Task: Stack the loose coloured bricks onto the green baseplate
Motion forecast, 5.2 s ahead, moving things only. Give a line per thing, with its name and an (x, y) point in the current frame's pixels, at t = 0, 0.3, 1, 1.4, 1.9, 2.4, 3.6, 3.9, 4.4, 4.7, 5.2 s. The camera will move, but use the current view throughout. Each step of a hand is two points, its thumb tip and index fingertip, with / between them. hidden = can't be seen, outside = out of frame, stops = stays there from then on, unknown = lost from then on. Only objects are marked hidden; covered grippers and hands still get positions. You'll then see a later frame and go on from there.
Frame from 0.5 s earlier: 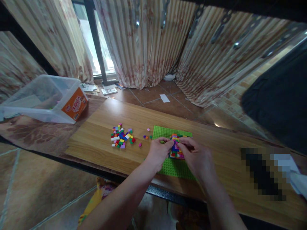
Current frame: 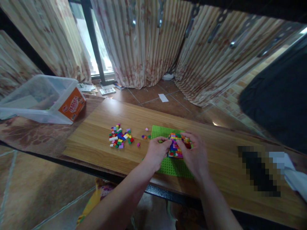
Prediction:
handful of small coloured bricks: hidden hidden (158, 141) (160, 142) (158, 141) (158, 143) (162, 145) stops
left hand: (174, 140)/(170, 142) (174, 141)/(170, 142) (161, 130)/(167, 132) (161, 128)/(172, 127) (160, 129)/(167, 129) (163, 135)/(166, 136) (167, 138)/(171, 140) (167, 138)/(171, 140) (168, 138)/(171, 141) (169, 139)/(171, 142) (166, 135)/(171, 138)
right hand: (179, 140)/(180, 135) (178, 140)/(179, 135) (183, 137)/(183, 133) (172, 143)/(168, 136) (177, 140)/(175, 138) (184, 142)/(178, 139) (177, 141)/(175, 144) (181, 141)/(180, 142) (180, 140)/(183, 139) stops

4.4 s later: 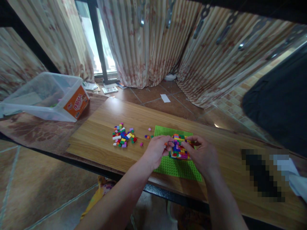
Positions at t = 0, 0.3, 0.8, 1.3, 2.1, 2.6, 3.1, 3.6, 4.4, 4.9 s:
small white brick: hidden hidden hidden hidden (177, 141) (176, 142) (175, 142) (171, 138) (171, 139) (174, 140)
left hand: (171, 139)/(174, 141) (172, 139)/(175, 142) (169, 135)/(175, 139) (168, 133)/(175, 135) (180, 140)/(177, 144) (182, 139)/(177, 145) (179, 139)/(175, 145) (171, 137)/(170, 142) (173, 137)/(171, 143) (178, 138)/(173, 144)
right hand: (183, 141)/(186, 140) (182, 141)/(186, 141) (183, 140)/(185, 141) (175, 145)/(170, 139) (181, 142)/(180, 142) (180, 142)/(178, 142) (186, 143)/(182, 142) (185, 144)/(182, 145) (183, 144)/(181, 147) (186, 143)/(183, 144)

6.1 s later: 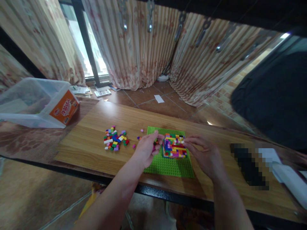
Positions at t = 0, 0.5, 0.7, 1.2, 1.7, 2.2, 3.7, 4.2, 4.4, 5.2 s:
small white brick: (183, 141) (176, 142) (176, 142) hidden hidden hidden hidden hidden hidden hidden
left hand: (162, 131)/(164, 139) (157, 130)/(163, 137) (156, 131)/(163, 137) (157, 131)/(165, 137) (153, 126)/(167, 131) (157, 128)/(173, 132) (153, 133)/(159, 136) (153, 133)/(159, 135) (153, 133)/(159, 136) (158, 130)/(169, 135)
right hand: (184, 142)/(182, 143) (176, 143)/(176, 145) (176, 143)/(176, 145) (176, 143)/(175, 145) (180, 140)/(178, 140) (171, 143)/(168, 142) (177, 143)/(175, 141) (182, 140)/(182, 138) (179, 140)/(181, 137) (178, 141)/(180, 138)

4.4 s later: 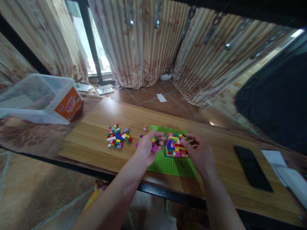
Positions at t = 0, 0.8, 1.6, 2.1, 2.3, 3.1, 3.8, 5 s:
handful of small coloured bricks: (155, 144) (161, 144) (165, 148) (155, 144) (157, 146) (158, 147) (157, 143) (154, 140)
small lime green brick: hidden hidden (170, 143) (191, 139) (188, 142) (184, 143) hidden hidden
left hand: (156, 131)/(162, 134) (161, 129)/(173, 134) (166, 130)/(175, 136) (162, 133)/(164, 135) (165, 135)/(168, 137) (166, 136)/(168, 137) (158, 127)/(168, 132) (153, 128)/(161, 131)
right hand: (182, 139)/(184, 137) (181, 140)/(183, 138) (171, 146)/(166, 141) (192, 141)/(191, 139) (188, 143)/(185, 143) (185, 144)/(184, 145) (187, 140)/(185, 141) (194, 142)/(193, 140)

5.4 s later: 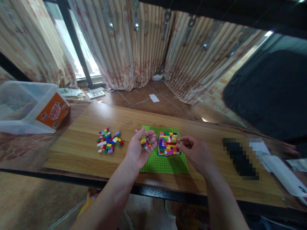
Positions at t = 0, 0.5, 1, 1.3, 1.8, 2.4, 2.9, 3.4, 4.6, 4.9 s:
small pink brick: hidden hidden hidden hidden (155, 146) (166, 142) (181, 138) (181, 142) stops
left hand: (145, 130)/(152, 132) (145, 130)/(152, 133) (145, 126)/(157, 129) (145, 125)/(161, 128) (148, 128)/(161, 131) (168, 139)/(164, 146) (168, 139)/(164, 145) (158, 134)/(156, 139) stops
right hand: (177, 143)/(178, 143) (176, 143)/(176, 144) (178, 139)/(178, 140) (162, 147)/(158, 145) (156, 148)/(154, 149) (167, 143)/(164, 144) (183, 139)/(180, 141) (180, 141)/(178, 142) (180, 138)/(178, 139) (180, 139)/(177, 140)

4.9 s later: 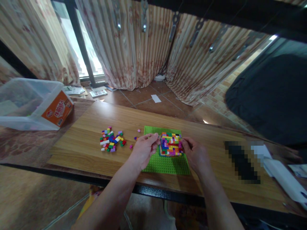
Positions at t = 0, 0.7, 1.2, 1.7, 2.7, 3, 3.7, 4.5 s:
small dark green brick: hidden (165, 140) (187, 140) (184, 145) (183, 145) (183, 145) (181, 144) hidden
left hand: (162, 135)/(158, 141) (169, 137)/(166, 144) (158, 132)/(160, 138) (156, 132)/(159, 137) (155, 133)/(159, 138) (156, 133)/(159, 138) (156, 132)/(161, 138) (153, 128)/(166, 131)
right hand: (182, 140)/(178, 141) (169, 143)/(164, 138) (186, 141)/(185, 140) (184, 146)/(181, 145) (182, 145)/(181, 146) (182, 145)/(182, 147) (181, 143)/(181, 146) (163, 148)/(159, 147)

